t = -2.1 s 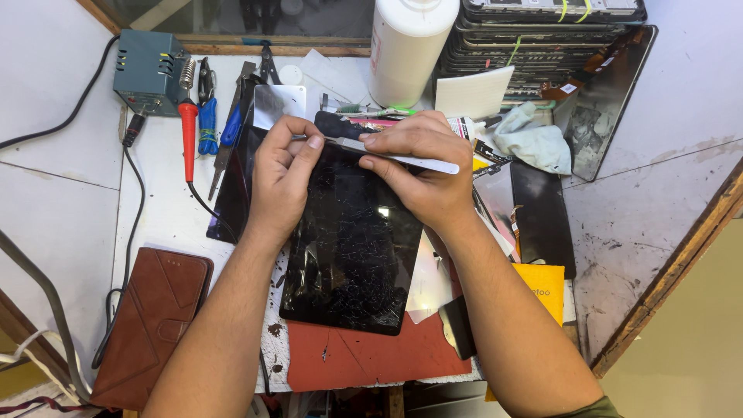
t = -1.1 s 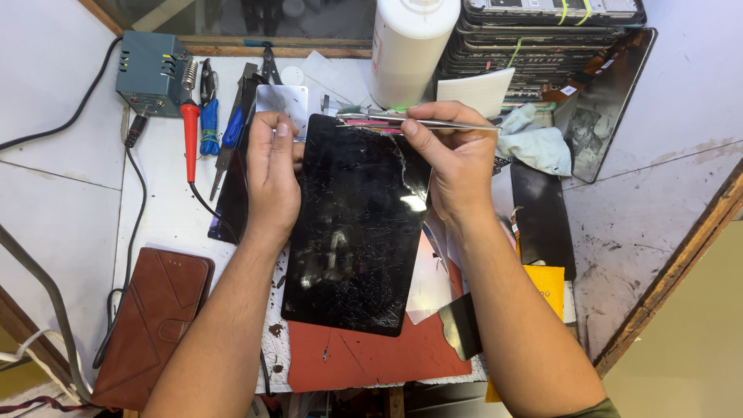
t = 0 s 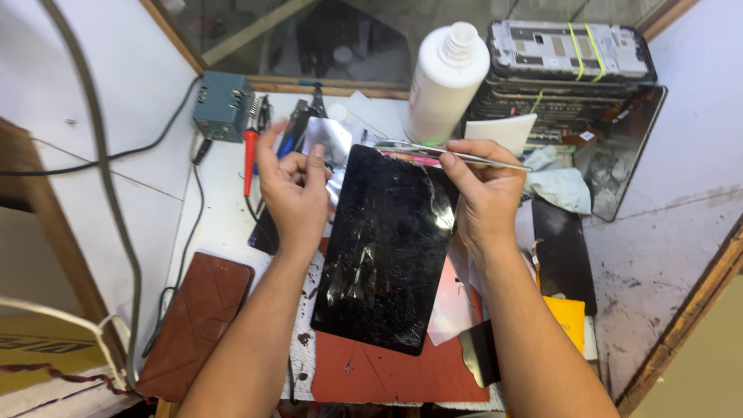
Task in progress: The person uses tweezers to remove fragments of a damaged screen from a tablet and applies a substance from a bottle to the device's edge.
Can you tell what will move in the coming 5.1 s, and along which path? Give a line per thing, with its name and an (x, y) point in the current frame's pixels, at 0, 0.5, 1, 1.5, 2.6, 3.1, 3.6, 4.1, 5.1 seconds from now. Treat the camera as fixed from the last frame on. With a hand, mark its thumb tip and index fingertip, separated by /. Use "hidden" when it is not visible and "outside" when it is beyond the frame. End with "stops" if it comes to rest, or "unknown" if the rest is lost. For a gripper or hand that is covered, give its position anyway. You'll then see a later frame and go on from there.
left hand: (314, 146)/(319, 169) (308, 144)/(315, 168) (317, 133)/(328, 167) (336, 148)/(348, 145) (340, 163)/(361, 158) (342, 164)/(363, 159) (344, 164)/(365, 159) stops
right hand: (445, 159)/(456, 145) (443, 161)/(453, 147) (448, 149)/(455, 136) (445, 158)/(453, 148) (461, 153)/(468, 150) (438, 161)/(449, 151) (436, 162)/(446, 152) stops

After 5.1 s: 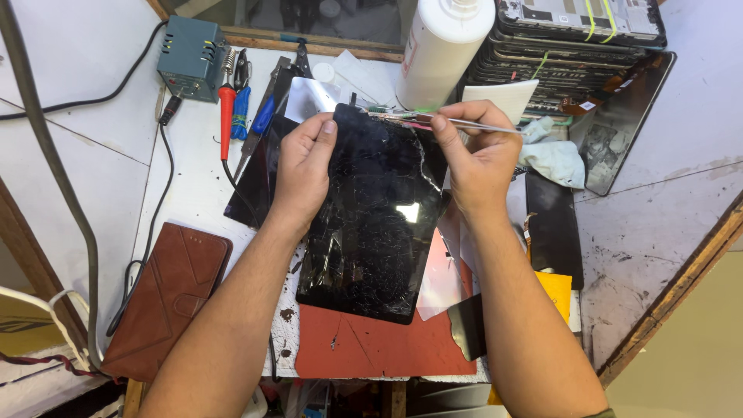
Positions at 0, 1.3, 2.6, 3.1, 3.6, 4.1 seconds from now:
silver metal tweezers: (453, 121) (444, 127) (462, 121) (479, 123) (452, 125) (453, 126)
right hand: (433, 121)/(441, 115) (425, 129)/(435, 124) (439, 117)/(447, 116) (457, 111)/(463, 120) (429, 123)/(440, 120) (431, 122)/(440, 121)

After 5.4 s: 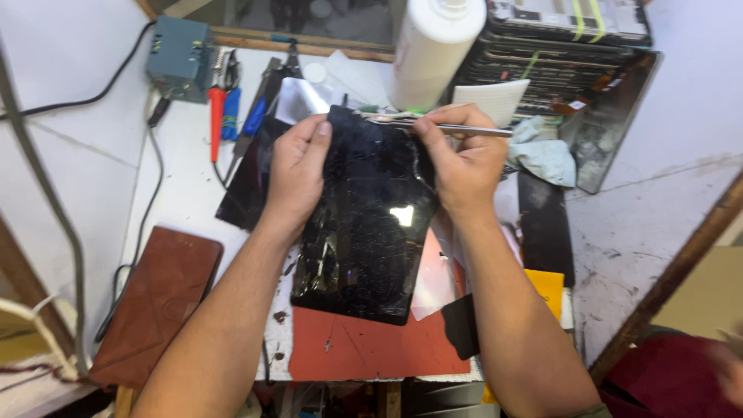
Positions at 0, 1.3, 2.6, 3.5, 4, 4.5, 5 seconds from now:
black tablet with cracked screen: (365, 217) (367, 221) (364, 224) (370, 234) (365, 244) (354, 257) (354, 253)
silver metal tweezers: (441, 125) (453, 127) (442, 137) (458, 135) (461, 132) (503, 57) (507, 173)
left hand: (326, 126)/(344, 123) (329, 127)/(344, 128) (330, 130)/(345, 131) (338, 136)/(351, 137) (343, 142)/(354, 149) (349, 160)/(354, 163) (342, 153)/(347, 152)
right hand: (420, 123)/(429, 121) (433, 120)/(440, 111) (420, 130)/(423, 118) (439, 121)/(440, 111) (447, 122)/(446, 121) (472, 44)/(470, 34) (500, 163)/(503, 163)

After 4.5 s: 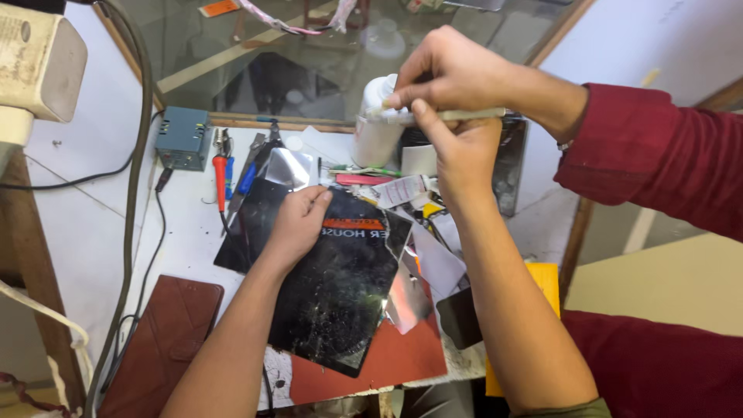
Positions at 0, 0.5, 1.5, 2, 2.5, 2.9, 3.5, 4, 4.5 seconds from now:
black tablet with cracked screen: (337, 279) (336, 275) (342, 261) (342, 260) (344, 259) (327, 247) (298, 311) stops
silver metal tweezers: (435, 115) (450, 192) (416, 181) (409, 182) (418, 179) (454, 178) (483, 167) (404, 201) (431, 164)
left hand: (329, 195)/(333, 197) (323, 190)/(326, 189) (324, 180)/(324, 179) (325, 180)/(326, 179) (326, 178)/(326, 178) (285, 172)/(290, 168) (267, 252)/(264, 240) (622, 232)/(601, 192) (671, 299)/(698, 291)
right hand: (415, 108)/(413, 102) (444, 185)/(446, 185) (398, 179)/(404, 175) (393, 181)/(399, 178) (402, 174)/(409, 173) (446, 165)/(449, 167) (476, 157)/(480, 161) (597, 230)/(583, 228) (422, 154)/(424, 157)

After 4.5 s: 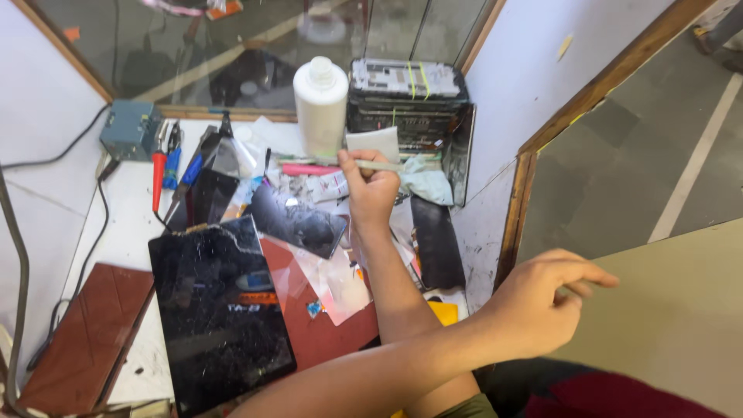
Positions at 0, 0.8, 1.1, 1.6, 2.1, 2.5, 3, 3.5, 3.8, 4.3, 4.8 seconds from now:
black tablet with cracked screen: (221, 311) (221, 311) (223, 314) (225, 315) (238, 262) (277, 217) (291, 242) stops
silver metal tweezers: (354, 163) (356, 164) (355, 168) (358, 169) (371, 153) (374, 163) (348, 168) (336, 172) stops
left hand: (580, 293)/(611, 284) (179, 304)/(177, 294) (160, 307)/(148, 302) (159, 284)/(167, 280) (175, 229)/(192, 225) (224, 173)/(247, 166) (235, 182)/(254, 180) (244, 184)/(260, 183) (243, 184)/(260, 182) (246, 183)/(275, 186) (246, 182)/(274, 184)
right hand: (343, 153)/(348, 156) (342, 157)/(347, 158) (339, 160)/(346, 161) (344, 162)/(349, 161) (365, 146)/(370, 146) (370, 155)/(374, 155) (330, 166)/(342, 161) (317, 172)/(325, 167) stops

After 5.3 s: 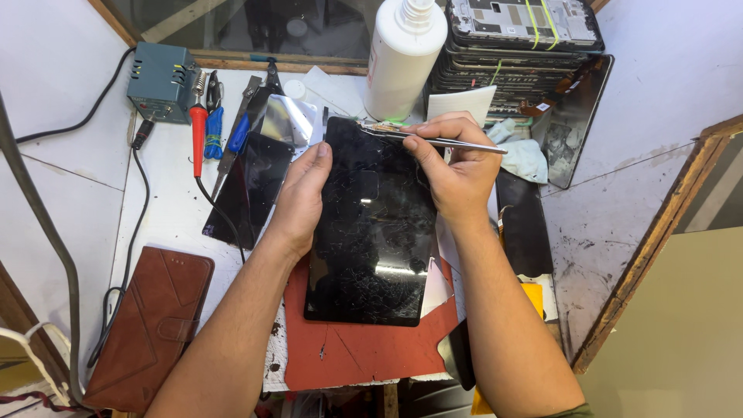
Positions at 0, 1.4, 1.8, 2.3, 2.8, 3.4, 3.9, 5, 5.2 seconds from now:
left hand: (322, 146)/(349, 145) (328, 145)/(358, 159) (328, 147)/(350, 168) (327, 147)/(354, 161) (327, 145)/(354, 161) (328, 147)/(355, 164) (327, 147)/(356, 158) (328, 146)/(352, 166) (328, 146)/(352, 166)

